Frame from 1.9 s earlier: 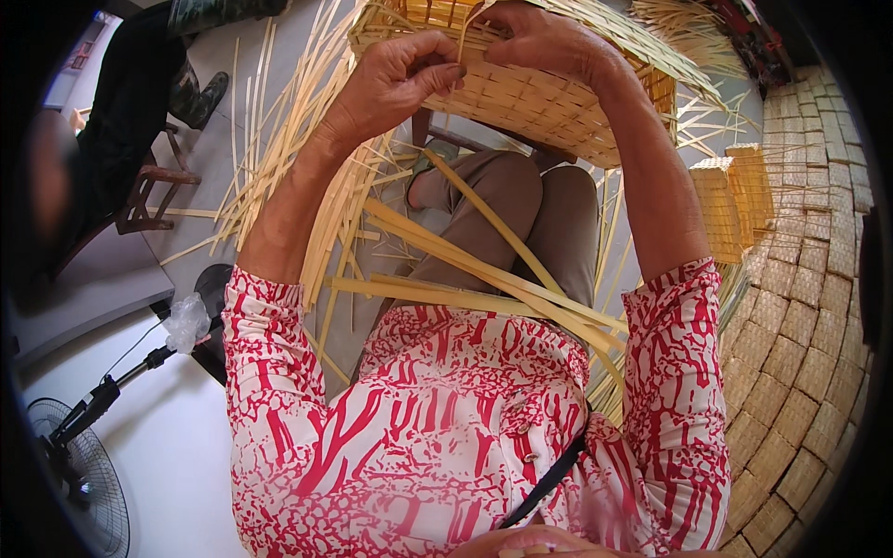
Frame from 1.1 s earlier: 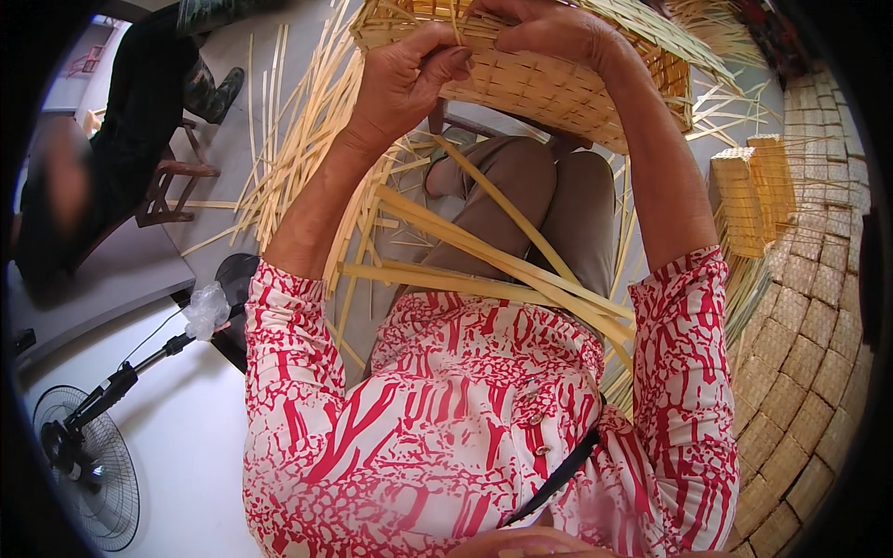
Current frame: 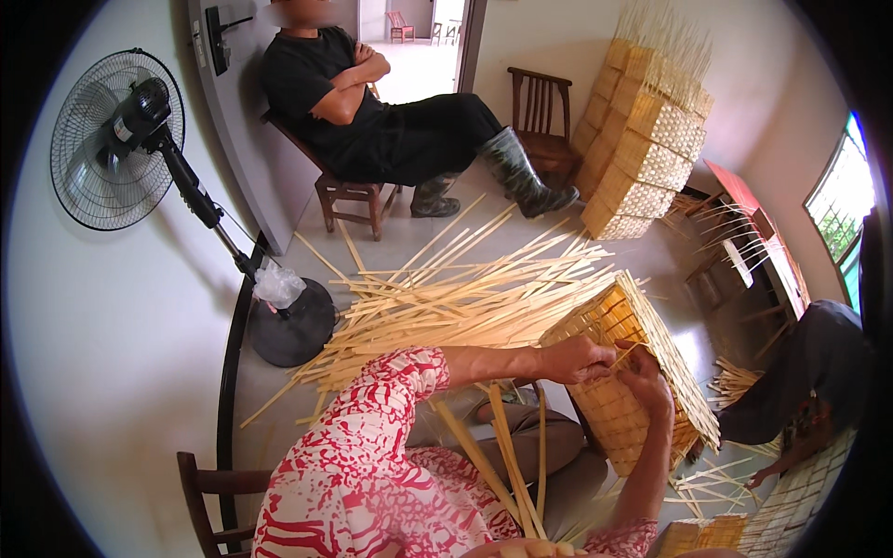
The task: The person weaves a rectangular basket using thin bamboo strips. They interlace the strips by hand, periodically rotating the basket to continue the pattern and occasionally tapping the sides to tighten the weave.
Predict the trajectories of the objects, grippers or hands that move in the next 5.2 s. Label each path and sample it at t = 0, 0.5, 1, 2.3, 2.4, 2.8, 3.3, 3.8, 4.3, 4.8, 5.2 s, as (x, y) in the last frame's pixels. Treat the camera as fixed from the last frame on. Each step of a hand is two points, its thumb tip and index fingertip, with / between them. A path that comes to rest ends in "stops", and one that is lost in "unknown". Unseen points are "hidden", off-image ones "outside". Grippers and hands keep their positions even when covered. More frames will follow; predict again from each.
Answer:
woven bamboo basket with lid: (628, 374) (633, 385) (629, 400) (618, 411) stops
left hand: (606, 376)/(602, 370) (609, 366)/(608, 362) (621, 361)/(619, 355) (624, 358)/(621, 356) (623, 358)/(619, 357) (627, 363)/(623, 362) (629, 364)/(627, 360) (620, 376)/(621, 373) (622, 373)/(624, 370) (618, 375)/(618, 372) (613, 379)/(617, 375)
right hand: (620, 376)/(620, 347) (616, 370)/(615, 343) (616, 371)/(616, 339) (612, 366)/(618, 341) (611, 367)/(616, 343) (610, 369)/(616, 347) (612, 373)/(606, 351) (608, 386)/(604, 367) (601, 387)/(607, 372) (596, 388)/(591, 364) (595, 387)/(597, 374)

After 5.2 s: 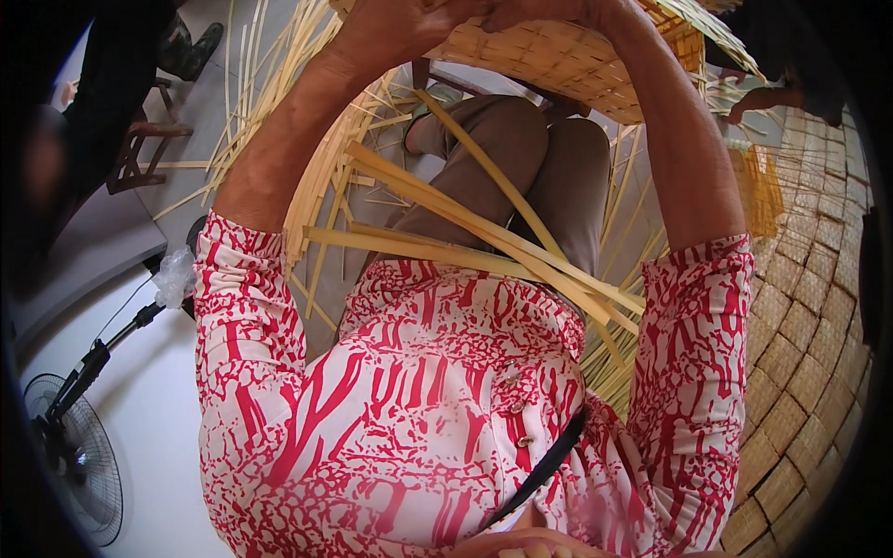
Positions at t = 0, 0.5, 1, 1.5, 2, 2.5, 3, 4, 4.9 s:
woven bamboo basket with lid: (544, 53) (542, 48) outside outside (524, 9) (526, 16) (532, 18) (578, 46) (567, 41)
left hand: (492, 6)/outside outside (461, 5)/(452, 2) (437, 30)/(436, 20) (433, 41)/(439, 40) (434, 39)/(438, 42) (437, 37)/(439, 37) (523, 77)/(517, 75) (520, 60)/(517, 53)
right hand: (486, 33)/(475, 15) (490, 26)/(480, 10) outside outside outside outside outside outside outside

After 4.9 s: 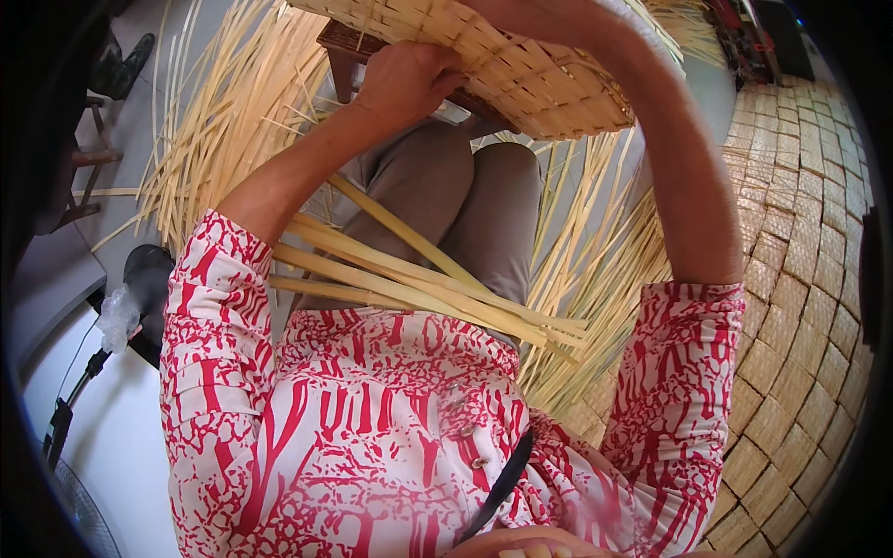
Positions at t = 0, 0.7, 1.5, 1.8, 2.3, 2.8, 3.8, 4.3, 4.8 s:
woven bamboo basket with lid: (516, 63) (485, 25) (515, 57) (510, 61) (510, 69) (512, 74) (501, 77) (496, 76) (503, 85)
left hand: (464, 79)/(461, 71) (449, 100)/(460, 92) (381, 34)/(376, 33) (380, 34)/(373, 30) (378, 38)/(368, 33) (382, 35)/(377, 29) (457, 78)/(444, 78) (445, 66)/(437, 63) (439, 66)/(436, 65)
right hand: outside outside outside outside outside outside outside (524, 27)/outside (518, 23)/outside

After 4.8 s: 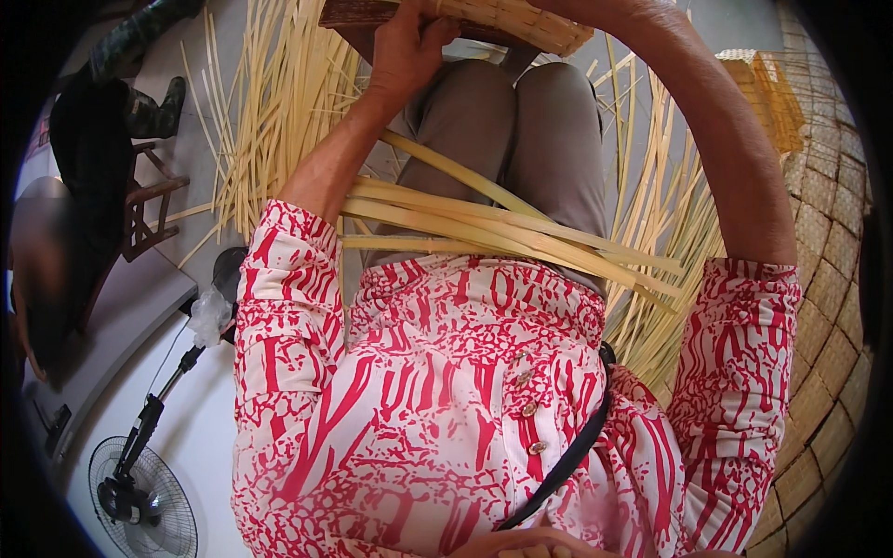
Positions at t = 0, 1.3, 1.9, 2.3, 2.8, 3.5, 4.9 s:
woven bamboo basket with lid: (509, 17) (521, 15) outside outside outside outside (835, 261)
small bundle of bamboo strips: (502, 232) (502, 232) (502, 232) (502, 232) (489, 222) (490, 239) (610, 250)
left hand: (442, 19)/(439, 19) (447, 10)/(440, 7) outside (454, 30)/(446, 29) (515, 270)/(531, 176) (512, 274)/(538, 211) (524, 261)/(554, 204)

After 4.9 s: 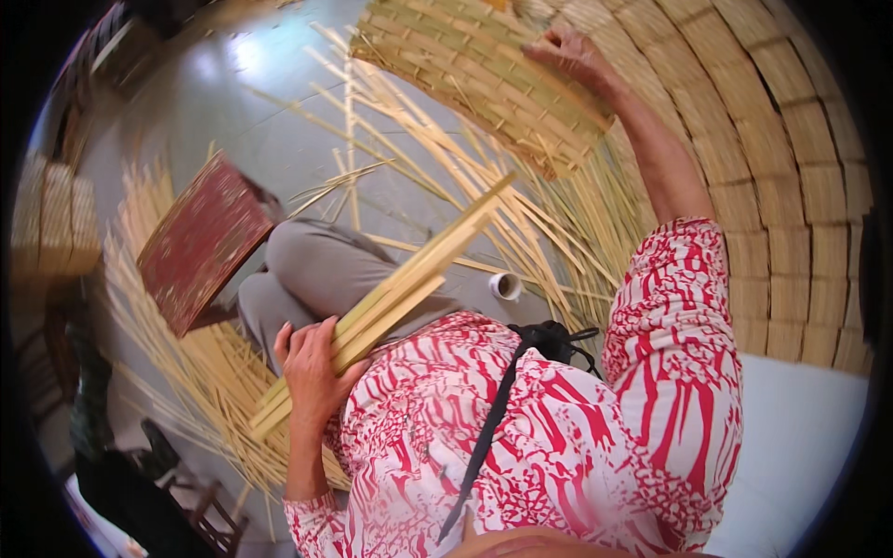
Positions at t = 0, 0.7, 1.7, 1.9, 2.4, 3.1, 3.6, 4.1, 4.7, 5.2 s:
woven bamboo basket with lid: (481, 77) (639, 238) (689, 305) (689, 305) (689, 305) hidden hidden hidden hidden hidden
unfinished open bamboo basket: (460, 20) (460, 20) (460, 20) (460, 20) (460, 20) (443, 8) (445, 19) (447, 18) (425, 25) (233, 31)
small bundle of bamboo strips: (384, 307) (391, 284) (386, 290) (390, 296) (393, 284) (185, 165) (187, 191) (187, 194) (219, 163) (195, 289)
left hand: (366, 363)/(335, 320) (333, 356)/(314, 321) (322, 360)/(316, 315) (316, 360)/(317, 323) (318, 380)/(305, 359) (189, 235)/(180, 237) (187, 258)/(176, 255) (189, 248)/(176, 254) (234, 218)/(218, 231) (258, 323)/(250, 334)
right hand: (535, 54)/(551, 56) (656, 247)/(657, 266) (643, 239)/(630, 249) (591, 210)/(585, 217) (472, 122)/(473, 128) (438, 42)/(448, 33) (443, 17)/(453, 3) (446, 15)/outside (447, 19)/(454, 16) (313, 4)/outside

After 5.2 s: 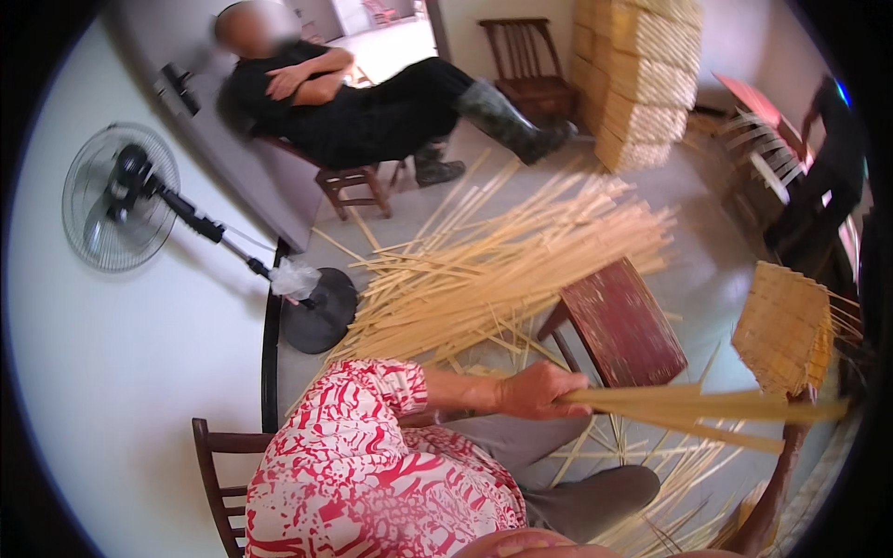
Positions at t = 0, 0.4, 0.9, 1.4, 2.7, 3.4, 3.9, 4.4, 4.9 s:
unfinished open bamboo basket: (784, 329) (654, 299) (638, 307) (623, 315) (632, 340) (622, 338) stops
small bundle of bamboo strips: (656, 405) (566, 450) (544, 473) (518, 500) (520, 499) (476, 459) (490, 444) (571, 502) (559, 543)
left hand: (582, 414)/(570, 399) (496, 452)/(495, 440) (495, 472)/(494, 459) (475, 482)/(489, 467) (473, 478)/(488, 462) (484, 490)/(491, 471) (492, 480)/(503, 467) (453, 372)/(463, 370) (457, 333)/(468, 329)
right hand: (793, 393)/(798, 383) (730, 335)/(727, 331) (714, 356)/(702, 322) (698, 372)/(698, 339) (692, 398)/(700, 393) outside (510, 536)/(525, 529) outside/(538, 557) outside

